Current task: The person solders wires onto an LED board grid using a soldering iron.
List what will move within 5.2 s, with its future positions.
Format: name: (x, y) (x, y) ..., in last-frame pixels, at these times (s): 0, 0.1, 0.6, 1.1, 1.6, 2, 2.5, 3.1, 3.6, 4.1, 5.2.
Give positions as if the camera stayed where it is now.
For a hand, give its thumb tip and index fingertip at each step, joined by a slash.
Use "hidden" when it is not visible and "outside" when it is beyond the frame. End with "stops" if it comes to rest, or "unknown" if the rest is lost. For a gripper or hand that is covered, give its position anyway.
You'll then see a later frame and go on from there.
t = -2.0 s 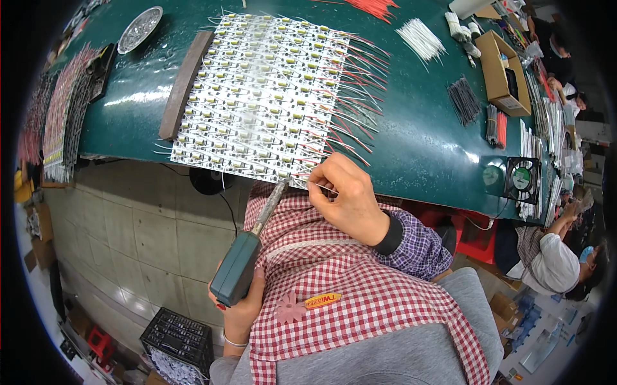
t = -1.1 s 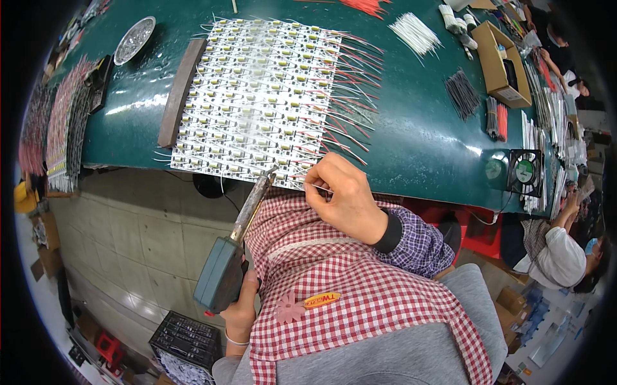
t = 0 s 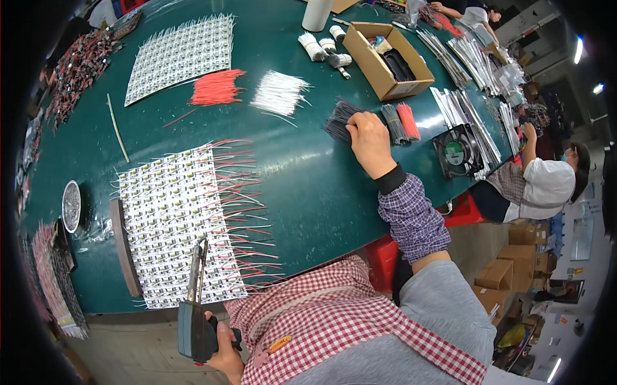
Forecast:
green soldering gun: (195, 314) (194, 312) (189, 309) (157, 286) (158, 235) (175, 227) (175, 217) (171, 222) (167, 234) (177, 238) (177, 238)
small bunch of black wires: (347, 123) (348, 123) (346, 115) (300, 118) (206, 155) (206, 159) (204, 159) (204, 160) (203, 160) (204, 170) (204, 172)
left hand: (219, 322)/(201, 314) (218, 320)/(201, 313) (211, 317)/(195, 306) (184, 295)/(158, 279) (176, 253)/(156, 235) (192, 245)/(172, 240) (188, 231)/(178, 230) (187, 235)/(177, 232) (183, 246)/(169, 240) (191, 251)/(175, 249) (190, 252)/(178, 248)
right hand: (348, 127)/(351, 126) (351, 125)/(351, 124) (357, 122)/(351, 117) (318, 133)/(316, 132) (226, 157)/(209, 152) (225, 164)/(205, 153) (225, 166)/(204, 154) (220, 167)/(203, 154) (220, 169)/(206, 155) (221, 178)/(207, 165) (222, 179)/(206, 167)

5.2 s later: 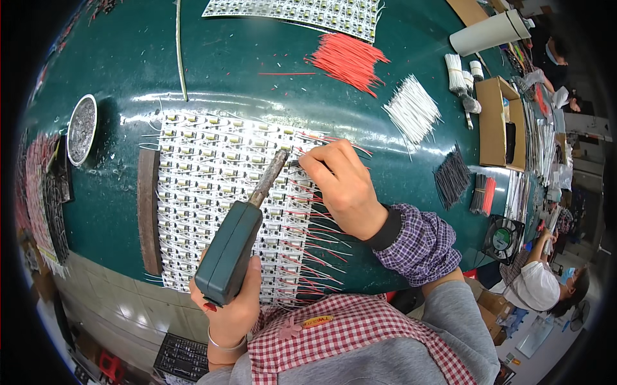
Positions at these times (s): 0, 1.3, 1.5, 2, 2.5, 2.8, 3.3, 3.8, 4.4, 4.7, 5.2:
green soldering gun: (237, 235) (247, 231) (241, 235) (225, 243) (233, 248) (239, 245) (235, 251) (245, 247) (230, 252) (222, 253) (225, 256)
small bunch of black wires: (299, 163) (300, 162) (299, 160) (299, 161) (298, 174) (297, 174) (295, 174) (296, 172) (296, 171) (297, 171) (299, 186)
left hand: (254, 259)/(235, 247) (259, 256)/(247, 246) (260, 258)/(246, 247) (250, 264)/(234, 254) (255, 271)/(235, 261) (257, 274)/(232, 259) (255, 272)/(240, 264) (257, 269)/(243, 261) (254, 275)/(237, 265) stops
right hand: (317, 179)/(306, 161) (317, 176)/(307, 158) (318, 176)/(306, 158) (317, 176)/(308, 158) (316, 194)/(305, 175) (316, 193)/(305, 174) (314, 192)/(305, 174) (314, 191)/(305, 173) (319, 188)/(304, 173) (316, 190)/(306, 174) (322, 201)/(310, 184)

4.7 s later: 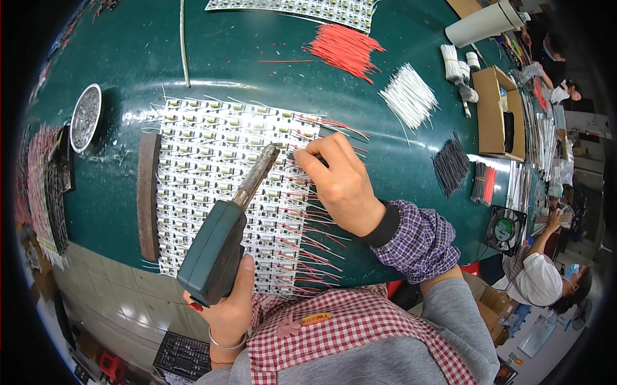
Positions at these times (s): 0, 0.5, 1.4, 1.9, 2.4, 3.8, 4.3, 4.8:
green soldering gun: (219, 236) (221, 240) (239, 246) (226, 252) (232, 260) (230, 272) (238, 272) (227, 277)
small bunch of black wires: (295, 154) (297, 167) (293, 171) (295, 171) (291, 186) (288, 200) stops
left hand: (246, 258)/(229, 248) (247, 261)/(230, 251) (254, 268)/(240, 262) (247, 272)/(232, 263) (249, 278)/(233, 270) (247, 289)/(232, 281) (252, 290)/(241, 285) (248, 294)/(235, 286)
right hand: (314, 173)/(303, 156) (320, 184)/(307, 165) (314, 187)/(302, 171) (316, 189)/(304, 172) (313, 201)/(300, 185) (307, 218)/(296, 200) (307, 217)/(296, 201) unknown

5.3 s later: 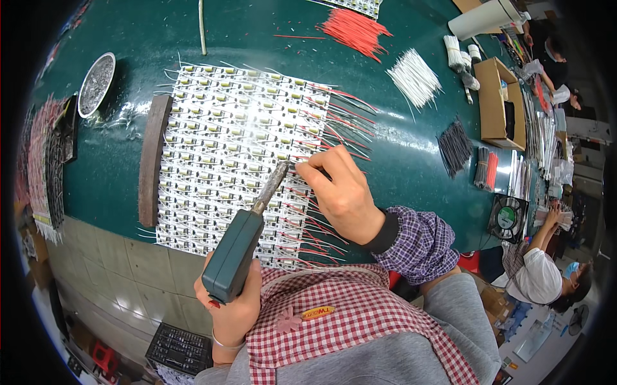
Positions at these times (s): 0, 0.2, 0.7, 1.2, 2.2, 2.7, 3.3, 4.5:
green soldering gun: (240, 241) (237, 241) (225, 246) (227, 254) (240, 254) (229, 257) (209, 266) (234, 268)
small bunch of black wires: (297, 167) (296, 166) (297, 166) (293, 181) (293, 182) (293, 185) (294, 189) (292, 193)
left hand: (254, 264)/(242, 256) (255, 264)/(242, 256) (251, 268)/(236, 259) (250, 273)/(232, 262) (253, 275)/(245, 268) (250, 278)/(238, 269) (238, 288)/(211, 260) (252, 285)/(238, 275)
right hand: (315, 185)/(305, 168) (314, 185)/(305, 167) (314, 185)/(304, 167) (315, 196)/(301, 182) (313, 198)/(300, 182) unknown

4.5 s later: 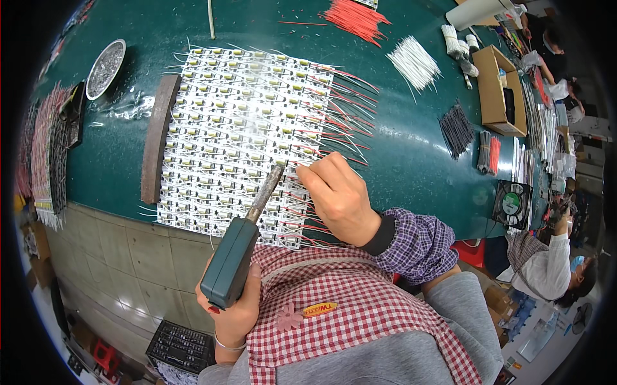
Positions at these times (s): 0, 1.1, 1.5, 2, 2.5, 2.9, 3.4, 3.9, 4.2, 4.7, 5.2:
green soldering gun: (236, 247) (238, 250) (246, 246) (237, 249) (232, 258) (241, 261) (243, 261) (235, 268) (236, 273) (241, 275) (241, 275)
small bunch of black wires: (297, 169) (294, 171) (294, 171) (294, 171) (292, 180) (291, 185) (291, 185) (292, 185) (289, 195) stops
left hand: (254, 265)/(240, 255) (255, 269)/(243, 258) (258, 266)/(249, 259) (256, 268)/(242, 257) (253, 273)/(236, 265) (255, 278)/(245, 269) (257, 279)/(248, 272) (254, 283)/(240, 276) (254, 287)/(241, 279) (255, 291)/(247, 283) (256, 290)/(246, 282)
right hand: (313, 189)/(303, 171) (313, 184)/(299, 171) (312, 186)/(299, 171) (310, 188)/(300, 172) (311, 194)/(300, 179) (308, 200)/(298, 185) (308, 193)/(297, 184) (309, 198)/(299, 187) (304, 204)/(294, 196) stops

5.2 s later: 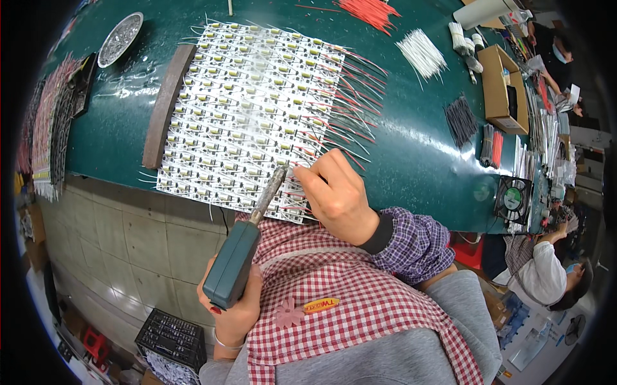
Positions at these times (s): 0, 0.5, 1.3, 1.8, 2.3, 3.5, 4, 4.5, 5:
green soldering gun: (238, 250) (224, 258) (231, 263) (241, 260) (228, 265) (214, 249) stops
small bunch of black wires: (294, 170) (295, 167) (294, 183) (294, 183) (295, 182) hidden hidden hidden hidden
left hand: (253, 268)/(244, 258) (251, 275)/(236, 266) (251, 277)/(237, 268) (254, 276)/(245, 271) (251, 278)/(236, 270) (232, 262)/(218, 251) (229, 259)/(215, 245) stops
right hand: (307, 179)/(299, 169) (306, 176)/(300, 169) (305, 190)/(299, 183) (303, 189)/(299, 186) (304, 188)/(299, 185) (356, 68)/(358, 67) (337, 79)/(339, 77) (336, 93)/(339, 89) (320, 118)/(321, 113)

